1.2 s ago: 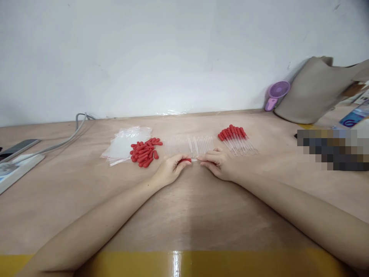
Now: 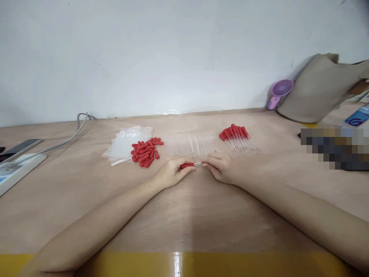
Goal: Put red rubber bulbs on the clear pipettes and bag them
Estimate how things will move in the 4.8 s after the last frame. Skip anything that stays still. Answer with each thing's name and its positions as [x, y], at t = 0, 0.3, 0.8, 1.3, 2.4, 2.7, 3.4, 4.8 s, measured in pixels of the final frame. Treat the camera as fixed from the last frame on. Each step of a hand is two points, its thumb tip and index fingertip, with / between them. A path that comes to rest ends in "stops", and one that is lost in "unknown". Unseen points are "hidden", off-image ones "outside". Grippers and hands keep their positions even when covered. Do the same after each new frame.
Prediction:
red rubber bulb: [188, 165] [189, 166] [194, 156] [229, 130] hidden hidden hidden hidden
clear pipette: [201, 163] [201, 165] [207, 157] [236, 142] hidden hidden hidden hidden
red rubber bulb: [157, 154] [157, 154] [157, 154] [157, 154] [157, 154] [157, 154] [157, 154] [180, 155]
left hand: [194, 168]/[195, 165] [194, 169]/[196, 166] [190, 163]/[190, 149] [188, 162]/[186, 149] unknown
right hand: [206, 164]/[201, 165] [203, 166]/[200, 168] [208, 157]/[208, 159] [234, 138]/[237, 145] [221, 142]/[233, 150] [223, 142]/[231, 148] [225, 141]/[228, 146] [223, 143]/[217, 140]

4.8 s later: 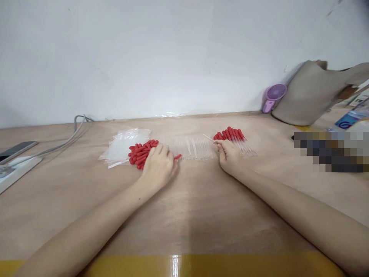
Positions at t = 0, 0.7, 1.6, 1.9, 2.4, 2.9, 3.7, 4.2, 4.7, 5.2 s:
red rubber bulb: [177, 157] [187, 163] [187, 166] [189, 169] [184, 165] [185, 167] [223, 134] hidden hidden hidden
clear pipette: [213, 140] [207, 153] [201, 165] [202, 167] [199, 164] [198, 167] [230, 145] hidden hidden hidden
left hand: [175, 159]/[172, 160] [189, 164]/[191, 162] [191, 167]/[193, 168] [194, 171]/[195, 172] [190, 168]/[191, 165] [191, 171]/[192, 167] [188, 168]/[186, 154] [188, 167]/[187, 154] [188, 167]/[187, 155] [157, 145]/[157, 144]
right hand: [220, 146]/[213, 143] [210, 154]/[206, 154] [203, 165]/[198, 165] [204, 168]/[200, 168] [205, 165]/[202, 166] [202, 166]/[201, 169] [228, 140]/[233, 147] [225, 143]/[233, 151] [213, 148]/[217, 152] [216, 147]/[220, 150]

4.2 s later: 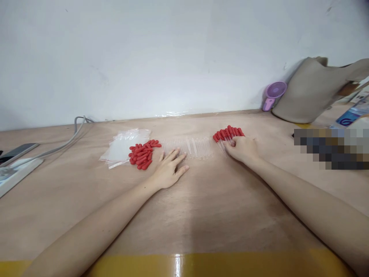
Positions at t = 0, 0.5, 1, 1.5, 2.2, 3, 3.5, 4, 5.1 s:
red rubber bulb: hidden hidden hidden [157, 142] [175, 156] [184, 159] [185, 167] [183, 165] [185, 168]
clear pipette: hidden hidden [214, 146] [211, 147] [205, 151] [198, 160] [198, 166] [197, 162] [197, 167]
left hand: [188, 167]/[187, 153] [188, 167]/[187, 154] [157, 145]/[157, 144] [158, 147]/[159, 145] [177, 159]/[178, 158] [186, 162]/[187, 159] [189, 169]/[191, 170] [189, 168]/[190, 163] [190, 171]/[192, 168]
right hand: [225, 142]/[233, 150] [213, 147]/[217, 151] [216, 146]/[220, 149] [213, 150]/[206, 146] [209, 154]/[205, 152] [201, 162]/[197, 161] [200, 166]/[194, 167] [202, 164]/[199, 161] [198, 167]/[201, 174]

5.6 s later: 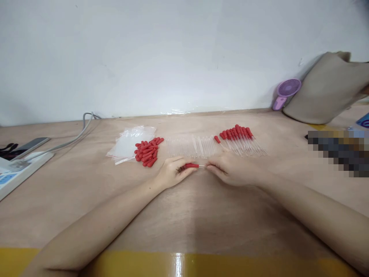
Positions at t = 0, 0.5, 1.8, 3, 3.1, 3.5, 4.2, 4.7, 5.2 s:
red rubber bulb: [193, 165] [230, 135] hidden hidden hidden hidden hidden hidden hidden
clear pipette: [206, 166] [237, 145] hidden hidden hidden hidden hidden hidden hidden
red rubber bulb: hidden hidden hidden hidden hidden [159, 126] [185, 159] [186, 157] [187, 160]
clear pipette: hidden hidden hidden [212, 150] [212, 150] [209, 149] [202, 156] [201, 157] [201, 160]
left hand: [195, 169]/[196, 162] [192, 165]/[194, 158] [192, 166]/[194, 164] [165, 138]/[162, 136] [165, 141]/[162, 139] [165, 131]/[163, 129] [189, 161]/[182, 160] [190, 161]/[189, 158] [191, 162]/[192, 161]
right hand: [210, 167]/[213, 174] [236, 140]/[240, 147] [214, 140]/[219, 144] [212, 155]/[207, 151] [212, 154]/[207, 151] [212, 155]/[207, 152] [207, 159]/[206, 160] [205, 160]/[204, 160] [205, 162]/[203, 164]

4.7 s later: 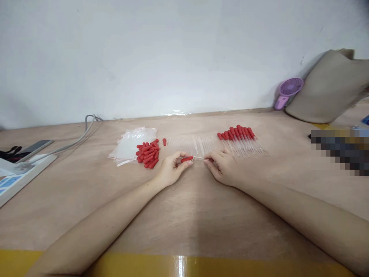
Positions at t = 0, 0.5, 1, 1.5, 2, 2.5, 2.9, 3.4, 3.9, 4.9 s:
red rubber bulb: [187, 158] [189, 162] [190, 163] [191, 166] [190, 165] [231, 131] hidden hidden hidden hidden
clear pipette: [202, 158] [202, 162] [204, 161] [204, 165] [203, 164] [237, 142] hidden hidden hidden hidden
left hand: [192, 163]/[190, 159] [192, 163]/[194, 162] [195, 167]/[196, 162] [196, 170]/[197, 166] [195, 169]/[196, 164] [192, 169]/[196, 163] [192, 169]/[195, 165] [193, 169]/[195, 167] [193, 168]/[196, 167] [166, 142]/[164, 139]
right hand: [207, 161]/[206, 162] [207, 163]/[205, 165] [208, 163]/[207, 165] [209, 165]/[206, 168] [205, 165]/[204, 167] [233, 139]/[237, 148] [229, 140]/[237, 147] [220, 143]/[227, 147] [218, 137]/[226, 143] [214, 153]/[206, 149]

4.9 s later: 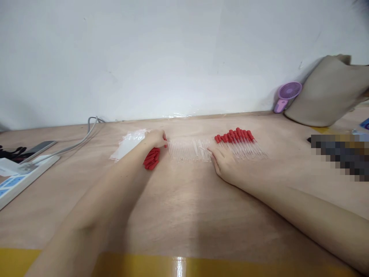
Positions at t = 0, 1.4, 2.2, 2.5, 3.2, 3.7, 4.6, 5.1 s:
red rubber bulb: [165, 142] [191, 166] [190, 165] [190, 166] [191, 169] [193, 166] [228, 136] hidden
clear pipette: [212, 152] [204, 165] [204, 164] [204, 165] [204, 168] [205, 170] [234, 147] hidden
left hand: [167, 144]/[165, 141] [196, 169]/[197, 166] [197, 169]/[196, 164] [196, 169]/[196, 166] [198, 172]/[198, 168] [195, 169]/[198, 161] stops
right hand: [214, 156]/[206, 152] [208, 166]/[204, 168] [210, 166]/[206, 165] [210, 165]/[207, 167] [205, 167]/[211, 176] [208, 170]/[216, 178] [228, 142]/[237, 151] [213, 147]/[216, 150]

